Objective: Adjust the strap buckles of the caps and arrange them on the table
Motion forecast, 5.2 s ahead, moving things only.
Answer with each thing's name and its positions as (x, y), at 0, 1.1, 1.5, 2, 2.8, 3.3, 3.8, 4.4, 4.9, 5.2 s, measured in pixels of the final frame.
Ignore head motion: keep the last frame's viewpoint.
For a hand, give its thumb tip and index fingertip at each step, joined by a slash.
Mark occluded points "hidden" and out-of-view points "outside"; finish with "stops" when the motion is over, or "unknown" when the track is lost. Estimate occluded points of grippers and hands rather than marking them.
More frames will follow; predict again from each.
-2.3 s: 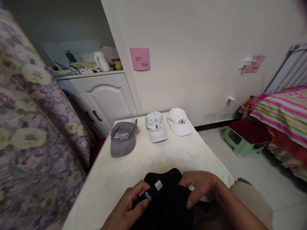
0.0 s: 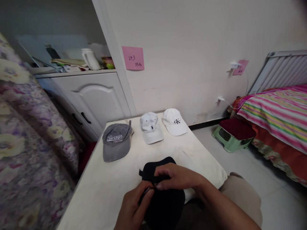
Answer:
left hand: (154, 190)/(155, 195) (152, 182)/(151, 183) (150, 181)/(149, 181) (152, 183)/(152, 184) (146, 182)/(148, 183) (147, 180)/(151, 181) (149, 183)/(153, 184) (145, 182)/(151, 180) (146, 186)/(151, 185) (146, 188)/(150, 189)
right hand: (158, 191)/(157, 186) (160, 167)/(160, 167) (162, 165)/(162, 166) (154, 182)/(157, 178) (161, 164)/(159, 170) (161, 168)/(162, 174) (158, 179)/(160, 180) (163, 171)/(163, 172) (158, 181)/(159, 182) (155, 184)/(157, 185)

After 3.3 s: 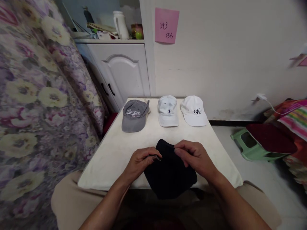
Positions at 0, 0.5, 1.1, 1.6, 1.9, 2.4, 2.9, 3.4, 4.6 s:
left hand: (157, 156)/(161, 159) (159, 160)/(162, 162) (155, 158)/(160, 158) (155, 161)/(160, 162) (155, 163)/(159, 165) (157, 162)/(162, 161) (157, 161)/(161, 158) (158, 161)/(161, 158) (161, 160)/(160, 159)
right hand: (174, 150)/(174, 156) (169, 159)/(170, 160) (175, 154)/(176, 155) (169, 161)/(170, 162) (165, 163)/(167, 165) (166, 161)/(168, 164) (165, 161)/(165, 163) (166, 160)/(167, 164) (167, 160)/(168, 162)

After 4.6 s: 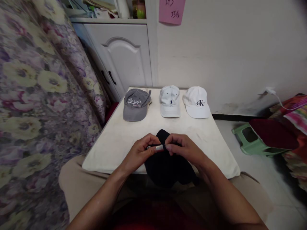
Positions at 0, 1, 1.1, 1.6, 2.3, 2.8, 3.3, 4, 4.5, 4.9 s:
left hand: (160, 147)/(159, 146) (152, 148)/(150, 145) (153, 148)/(151, 145) (156, 149)/(155, 147) (158, 146)/(156, 146) (160, 145)/(159, 146) (159, 147)/(157, 147) (160, 150)/(158, 149) (161, 151)/(158, 150) (164, 155)/(159, 152)
right hand: (166, 147)/(167, 150) (161, 149)/(163, 151) (159, 150)/(163, 153) (160, 152)/(166, 154) (162, 147)/(165, 151) (163, 146)/(165, 144) (164, 149)/(167, 151) (165, 149)/(168, 153) (166, 151)/(171, 156) (165, 154)/(169, 156)

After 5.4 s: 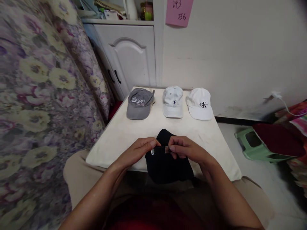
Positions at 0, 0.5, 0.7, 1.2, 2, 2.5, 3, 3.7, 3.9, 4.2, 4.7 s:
left hand: (157, 142)/(160, 152) (163, 153)/(160, 155) (162, 152)/(157, 154) (165, 153)/(158, 155) (165, 155)/(162, 157) (165, 155)/(161, 157) (163, 153)/(158, 156) (165, 155)/(159, 157) (165, 155)/(160, 158) (164, 155)/(160, 158) (164, 152)/(158, 159)
right hand: (169, 149)/(172, 152) (168, 150)/(170, 154) (170, 150)/(171, 154) (168, 153)/(172, 154) (168, 153)/(172, 156) (169, 154)/(172, 156) (169, 154)/(171, 155) (168, 152)/(172, 155) (169, 152)/(172, 156) (168, 153)/(171, 156) (167, 157)/(166, 156)

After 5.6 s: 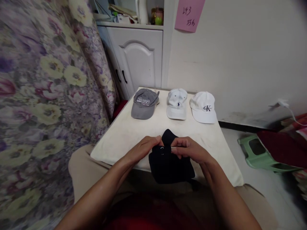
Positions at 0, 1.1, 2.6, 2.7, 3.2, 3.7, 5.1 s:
dark navy baseball cap: (171, 162) (175, 159) (177, 160) (178, 160) (183, 166) stops
left hand: (161, 137)/(163, 152) (161, 145)/(156, 150) (168, 155)/(165, 153) (169, 154)/(166, 153) (177, 155)/(173, 156) (175, 151)/(172, 153) (172, 157)/(175, 146)
right hand: (171, 150)/(172, 152) (180, 151)/(179, 151) (197, 170)/(179, 155) (198, 169)/(181, 154) (179, 158)/(179, 158) (176, 160)/(177, 162) (179, 153)/(178, 153)

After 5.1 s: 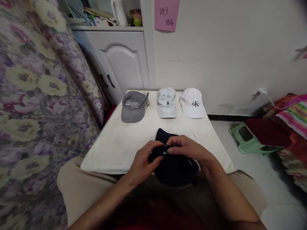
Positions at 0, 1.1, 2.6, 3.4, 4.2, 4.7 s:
left hand: (162, 156)/(164, 146) (163, 154)/(164, 146) (163, 154)/(163, 147) (163, 152)/(165, 146) (163, 149)/(163, 144) (164, 149)/(163, 144)
right hand: (168, 152)/(168, 152) (167, 151)/(167, 146) (167, 146)/(168, 146) (167, 148)/(166, 146) (166, 144)/(167, 143) (169, 144)/(168, 143)

